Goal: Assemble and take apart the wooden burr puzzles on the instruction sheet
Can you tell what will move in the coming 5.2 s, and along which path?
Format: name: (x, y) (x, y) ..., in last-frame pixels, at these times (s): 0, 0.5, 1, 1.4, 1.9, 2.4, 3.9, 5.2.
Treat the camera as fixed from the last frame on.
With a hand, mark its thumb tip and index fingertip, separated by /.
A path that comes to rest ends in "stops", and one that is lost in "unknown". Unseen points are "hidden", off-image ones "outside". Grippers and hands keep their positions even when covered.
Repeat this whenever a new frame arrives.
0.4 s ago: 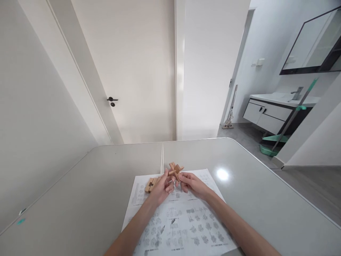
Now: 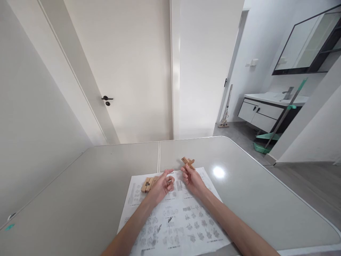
light wooden burr puzzle: (149, 185) (149, 185) (152, 185) (167, 184) (169, 181) (169, 176) stops
left hand: (168, 170)/(175, 171) (145, 173)/(146, 173) (158, 194)/(159, 175) (174, 193)/(172, 176) (170, 190)/(168, 174) (169, 182)/(165, 168) (167, 179)/(170, 172) (172, 189)/(170, 172)
right hand: (186, 164)/(186, 167) (183, 166)/(182, 172) (172, 177)/(174, 181) (172, 179)/(172, 180) (172, 193)/(171, 176) (175, 178)/(171, 166) (173, 177)/(171, 174) (173, 177)/(170, 175)

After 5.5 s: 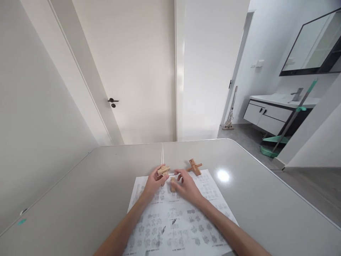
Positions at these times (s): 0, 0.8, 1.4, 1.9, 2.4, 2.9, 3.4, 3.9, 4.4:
light wooden burr puzzle: (164, 171) (165, 172) (168, 175) (168, 176) (169, 181) (169, 179) (170, 181) (183, 171) (184, 168)
left hand: (169, 175)/(166, 166) (170, 178)/(167, 167) (173, 181)/(169, 169) (174, 184)/(170, 170) (176, 188)/(173, 173) (175, 186)/(173, 171) (175, 189)/(176, 174) (168, 176)/(167, 170) (167, 176)/(167, 174)
right hand: (172, 182)/(174, 172) (180, 178)/(177, 173) (178, 172)/(174, 172) (176, 176)/(174, 174) (177, 180)/(172, 177) (176, 176)/(172, 173) (176, 178)/(176, 186) (181, 171)/(181, 174) (183, 166)/(181, 174)

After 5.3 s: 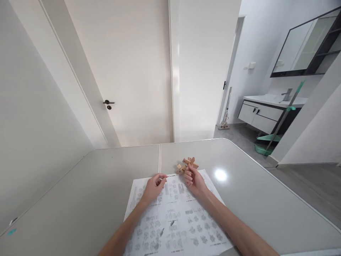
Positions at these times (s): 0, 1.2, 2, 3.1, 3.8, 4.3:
darker wooden cross burr puzzle: (191, 164) (167, 178) (168, 182) stops
left hand: (166, 179)/(167, 180) (169, 187)/(169, 172) (174, 192)/(170, 171) (175, 194)/(170, 174) (175, 193)/(171, 177) (175, 194)/(171, 177)
right hand: (189, 165)/(190, 170) (171, 185)/(173, 194) (174, 178)/(172, 180) (175, 178)/(174, 180) (175, 177)/(175, 181) (175, 178)/(177, 181)

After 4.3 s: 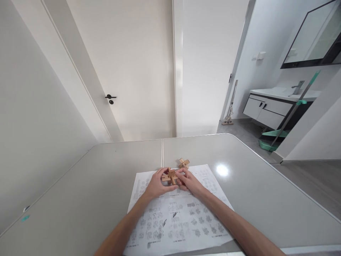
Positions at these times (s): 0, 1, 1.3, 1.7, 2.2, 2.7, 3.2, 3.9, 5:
darker wooden cross burr puzzle: (171, 177) (170, 175) (171, 175) (171, 175) (173, 170) (172, 170) (174, 167) (177, 164) (171, 174)
slotted brown wooden puzzle piece: hidden hidden hidden hidden hidden hidden hidden (168, 168) (146, 178)
left hand: (177, 187)/(173, 170) (175, 185)/(172, 167) (177, 187)/(173, 168) (176, 187)/(173, 167) (173, 175)/(171, 173) (172, 176)/(169, 174) (170, 172)/(171, 170) (165, 169)/(167, 167) unknown
right hand: (177, 171)/(178, 174) (178, 171)/(179, 175) (178, 171)/(179, 176) (177, 171)/(180, 176) (179, 170)/(180, 174) (178, 169)/(180, 175) (179, 168)/(180, 173) (183, 164)/(184, 169) (176, 171)/(176, 176)

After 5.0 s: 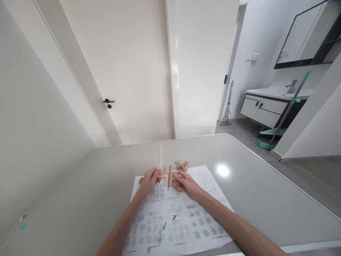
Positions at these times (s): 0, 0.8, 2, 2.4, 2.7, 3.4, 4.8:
darker wooden cross burr puzzle: (170, 176) (172, 179) (176, 175) (172, 181) (165, 186) (161, 193) (153, 181)
slotted brown wooden puzzle piece: (141, 181) (141, 181) (141, 181) (141, 181) (141, 181) (150, 186) hidden
slotted brown wooden puzzle piece: (163, 175) (162, 178) (154, 171) (154, 175) stops
right hand: (176, 173)/(175, 179) (176, 174)/(173, 174) (176, 171)/(174, 173) (172, 178)/(171, 176) (170, 187)/(167, 181) (169, 194)/(167, 187) (170, 190)/(167, 188)

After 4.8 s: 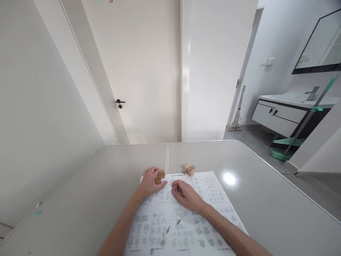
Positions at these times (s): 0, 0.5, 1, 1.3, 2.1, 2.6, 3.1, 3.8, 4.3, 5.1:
darker wooden cross burr puzzle: (158, 181) (155, 178) (148, 185) stops
light wooden burr puzzle: (189, 169) (189, 169) (189, 170) (179, 172) (175, 176) (178, 179) (179, 180) (178, 177) (173, 174) (176, 176)
slotted brown wooden puzzle piece: (160, 175) (156, 174) (151, 174) stops
left hand: (165, 182)/(165, 173) (164, 176)/(159, 171) (174, 181)/(175, 183) (173, 175)/(175, 178) (177, 182)/(175, 172) (176, 184)/(175, 172) (181, 190)/(176, 175) (180, 187)/(174, 170) (173, 176)/(169, 167) (174, 178)/(174, 168)
right hand: (175, 192)/(173, 190) (175, 188)/(174, 187) (184, 174)/(186, 167) (184, 173)/(183, 177) (177, 181)/(177, 184) (178, 185)/(178, 189) (180, 184)/(180, 184) (180, 183)/(177, 178) (176, 186)/(175, 179) (178, 181)/(175, 181)

